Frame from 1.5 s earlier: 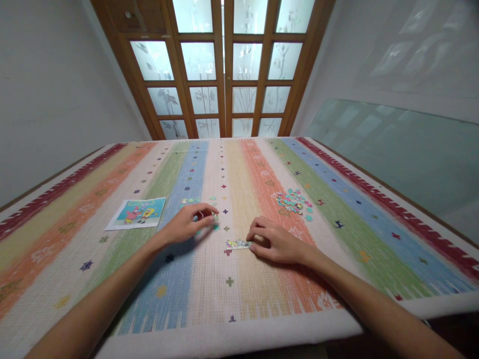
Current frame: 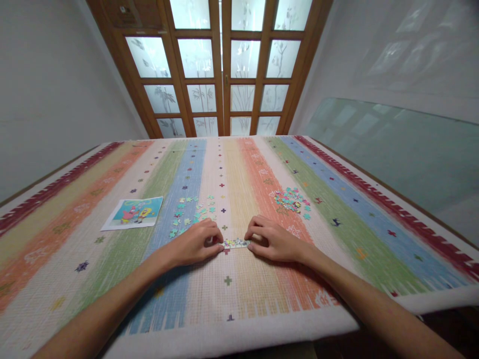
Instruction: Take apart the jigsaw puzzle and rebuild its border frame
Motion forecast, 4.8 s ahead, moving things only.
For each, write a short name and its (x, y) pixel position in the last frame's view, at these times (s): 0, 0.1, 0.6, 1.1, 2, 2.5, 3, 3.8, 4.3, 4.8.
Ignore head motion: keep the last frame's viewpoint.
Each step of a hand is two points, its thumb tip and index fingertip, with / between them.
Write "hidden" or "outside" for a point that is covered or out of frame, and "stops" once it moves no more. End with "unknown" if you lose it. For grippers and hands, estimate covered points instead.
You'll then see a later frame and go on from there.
left hand: (226, 247)/(222, 251) (226, 246)/(222, 251) (224, 247)/(222, 250) (228, 248)/(223, 251) (227, 247)/(221, 250) (226, 242)/(220, 244) (212, 222)/(211, 220) (212, 218)/(211, 220) (212, 219)/(212, 218) (190, 205)/(196, 202)
right hand: (252, 246)/(247, 244) (252, 246)/(247, 245) (251, 246)/(247, 245) (250, 247)/(246, 245) (247, 246)/(243, 246) (246, 245)/(242, 245) (248, 244)/(245, 245) (259, 231)/(252, 236) stops

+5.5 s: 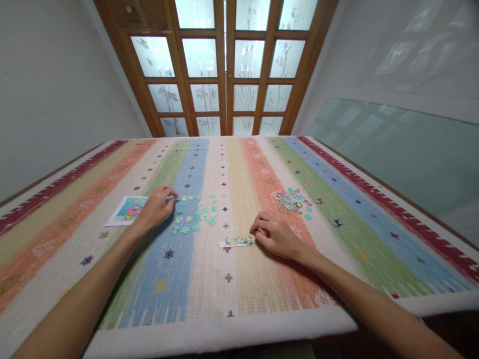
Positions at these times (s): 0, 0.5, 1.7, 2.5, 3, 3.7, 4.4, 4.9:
left hand: (174, 200)/(178, 200) (181, 213)/(180, 212) (198, 217)/(201, 212) (191, 209)/(192, 210) (180, 202)/(181, 200) (181, 202)/(183, 200) stops

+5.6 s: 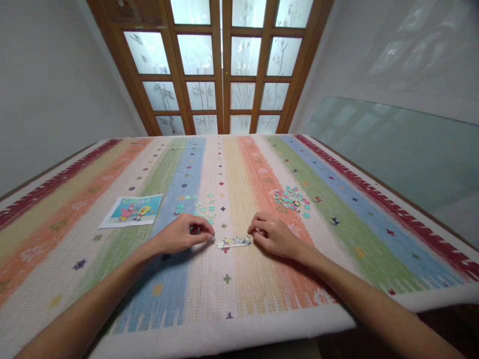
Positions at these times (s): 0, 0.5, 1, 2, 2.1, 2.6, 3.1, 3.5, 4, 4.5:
pale green puzzle corner piece: (213, 236) (215, 243) stops
left hand: (211, 238)/(212, 241) (216, 242)/(213, 247) (214, 241)/(211, 247) (217, 243)/(211, 248) (218, 243)/(211, 248) (211, 219)/(210, 219) (213, 214)/(213, 209) (210, 213)/(215, 210) (182, 198)/(187, 196) (186, 207)/(188, 208)
right hand: (257, 233)/(251, 238) (256, 233)/(250, 238) (257, 233)/(251, 238) (250, 244)/(249, 242) (250, 244)/(249, 242) (249, 244)/(249, 243) (255, 223)/(255, 235) stops

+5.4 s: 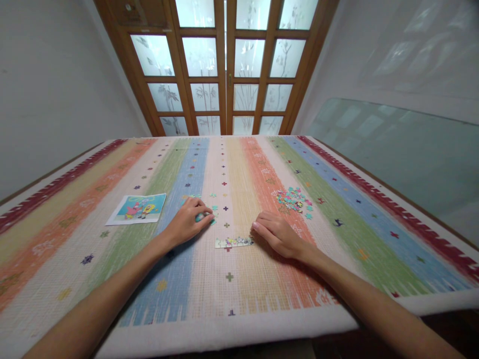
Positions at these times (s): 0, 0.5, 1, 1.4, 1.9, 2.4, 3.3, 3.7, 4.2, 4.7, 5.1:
patterned green puzzle edge piece: (215, 214) (216, 213) (217, 212) (233, 235) (252, 237) (253, 241) (255, 241) (258, 240) stops
left hand: (213, 217)/(212, 217) (215, 217)/(213, 217) (216, 214)/(218, 212) (233, 237)/(231, 236) (239, 248)/(235, 243) (235, 246)/(231, 247) (206, 212)/(206, 212) (192, 208)/(192, 209) (216, 221)/(217, 221) (243, 253)/(238, 253) (190, 216)/(191, 216)
right hand: (255, 225)/(261, 239) (255, 225)/(260, 240) (254, 227)/(258, 240) (247, 240)/(245, 243) (253, 236)/(249, 238) (257, 240)/(251, 243) (259, 235)/(257, 239) (258, 232)/(257, 237) (250, 233)/(248, 232) (247, 245)/(246, 248) (258, 236)/(257, 240)

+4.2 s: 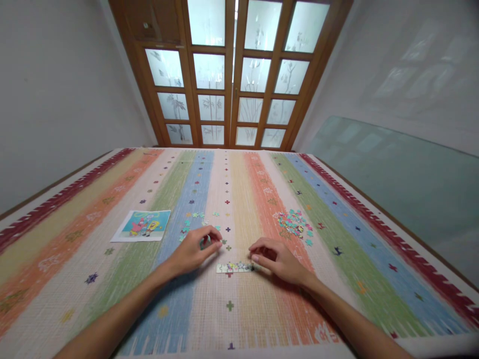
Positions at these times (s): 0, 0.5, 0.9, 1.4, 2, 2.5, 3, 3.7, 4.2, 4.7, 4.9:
mint green puzzle piece: hidden hidden hidden hidden (191, 238) (193, 238) (199, 234) (259, 259) (253, 251) (255, 253) (261, 257)
left hand: (220, 245)/(220, 244) (244, 282)/(240, 281) (193, 237)/(195, 236) (189, 240)/(190, 237) (186, 240)/(190, 238) (192, 241)/(192, 239) (195, 238)/(196, 239) (261, 265)/(253, 266) (231, 259)/(232, 260) (230, 273)/(232, 273) (230, 272)/(232, 273)
right hand: (252, 259)/(250, 257) (249, 272)/(248, 275) (260, 262)/(258, 265) (260, 263)/(258, 267) (262, 265)/(259, 265) (264, 269)/(261, 267) (259, 262)/(257, 263) (265, 263)/(264, 265) (256, 253)/(255, 252) (255, 254)/(258, 255) (263, 256)/(263, 258)

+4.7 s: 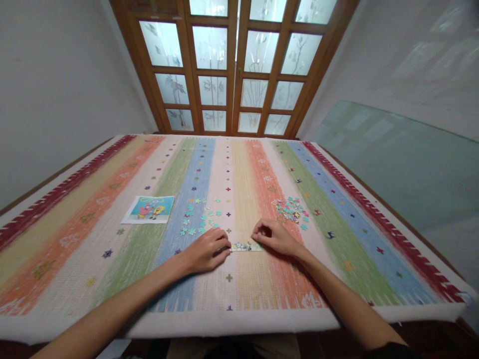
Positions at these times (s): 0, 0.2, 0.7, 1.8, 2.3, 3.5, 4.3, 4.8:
mint green puzzle piece: (253, 235) (259, 239) (262, 247) stops
left hand: (229, 252)/(232, 252) (229, 251)/(231, 252) (229, 251)/(232, 251) (229, 250)/(234, 248) (228, 249)/(230, 248) (216, 250)/(217, 248) stops
right hand: (253, 236)/(256, 237) (260, 238)/(260, 240) (269, 251)/(265, 255) (268, 252)/(262, 246) (264, 249)/(263, 248) (271, 249)/(269, 247) stops

